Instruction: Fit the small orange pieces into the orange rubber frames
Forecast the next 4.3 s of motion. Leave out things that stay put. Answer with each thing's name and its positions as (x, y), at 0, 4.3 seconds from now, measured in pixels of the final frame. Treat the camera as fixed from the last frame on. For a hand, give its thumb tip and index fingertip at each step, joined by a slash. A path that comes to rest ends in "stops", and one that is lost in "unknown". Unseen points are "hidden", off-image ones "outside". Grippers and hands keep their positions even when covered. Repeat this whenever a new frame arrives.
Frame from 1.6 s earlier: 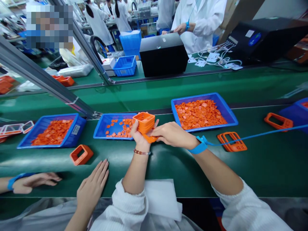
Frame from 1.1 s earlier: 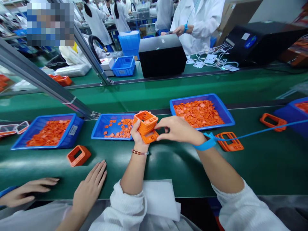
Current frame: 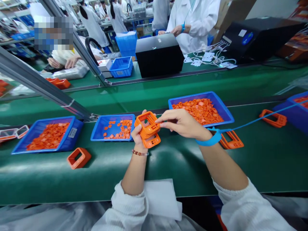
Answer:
stack of orange rubber frames: (147, 124) (141, 129)
orange rubber frame: (152, 140) (146, 149)
left hand: (142, 124)/(146, 110) (128, 127)/(143, 115)
right hand: (160, 124)/(155, 123) (147, 142)/(145, 138)

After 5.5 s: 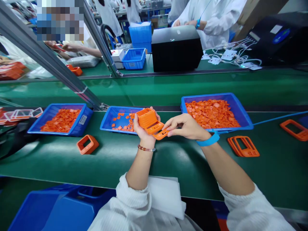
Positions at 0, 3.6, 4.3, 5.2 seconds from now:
stack of orange rubber frames: (147, 118) hidden hidden (155, 115)

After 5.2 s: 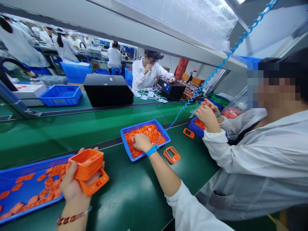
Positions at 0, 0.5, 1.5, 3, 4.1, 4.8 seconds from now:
stack of orange rubber frames: (87, 163) (86, 164) (87, 164) (66, 175) hidden hidden
orange rubber frame: (94, 182) (94, 182) (94, 182) (73, 205) hidden hidden
left hand: (75, 163)/(83, 151) (76, 162)/(84, 151) (76, 162)/(83, 151) (43, 179)/(63, 152) unknown
right hand: (131, 144)/(134, 138) (129, 140)/(131, 135) (128, 144)/(130, 140) outside/(104, 227) outside unknown

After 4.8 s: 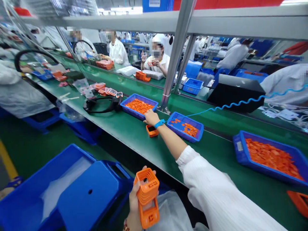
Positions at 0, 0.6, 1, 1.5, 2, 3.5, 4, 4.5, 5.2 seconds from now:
stack of orange rubber frames: (147, 185) (152, 187) (168, 189) (198, 189) (192, 187) (257, 127) (256, 137) (255, 140) (256, 110)
orange rubber frame: (149, 214) (155, 217) (171, 221) (198, 216) (194, 213) (252, 145) (254, 181) (259, 180) (259, 180)
blue tray of small orange pieces: (139, 107) (134, 104) (157, 106) (216, 119) (225, 132) (224, 134) stops
left hand: (142, 180)/(144, 166) (148, 183)/(147, 167) (163, 183)/(162, 167) (195, 183)/(195, 168) (189, 181)/(190, 168) (253, 118)/(259, 118) (255, 127)/(256, 124) (255, 132)/(254, 132) (246, 98)/(276, 101)
right hand: (143, 119)/(143, 115) (141, 120)/(142, 116) (169, 132)/(171, 132) (215, 146)/(217, 145) (208, 140)/(211, 136) (255, 150)/(253, 149) (260, 195)/(256, 188) (273, 152)/(273, 143) (220, 175)/(217, 164)

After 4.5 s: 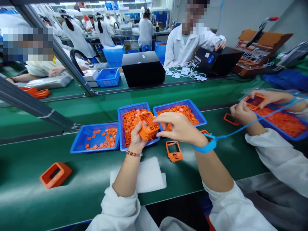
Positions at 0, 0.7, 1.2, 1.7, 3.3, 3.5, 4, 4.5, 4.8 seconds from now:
stack of orange rubber frames: (148, 126) (109, 108) (145, 94) hidden (155, 120) (153, 120) (149, 121) (147, 122) (146, 121)
white foam sheet: (144, 176) (137, 180) (146, 196) (150, 189) stops
left hand: (141, 120)/(147, 117) (85, 100)/(109, 92) (125, 78)/(147, 75) unknown
right hand: (157, 134)/(154, 125) (139, 181)/(139, 166) (137, 197)/(140, 190) (170, 121)/(166, 122) (173, 116)/(174, 113) (176, 117)/(176, 118) (165, 111)/(162, 112) (155, 118)/(151, 118) (152, 125)/(149, 120)

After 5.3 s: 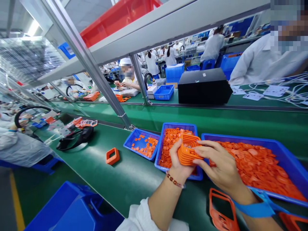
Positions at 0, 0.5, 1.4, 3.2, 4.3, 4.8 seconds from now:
left hand: (180, 139)/(190, 139) (179, 139)/(190, 139) (182, 139)/(192, 137) (178, 137)/(189, 132) (183, 138)/(194, 132) (180, 138)/(191, 131)

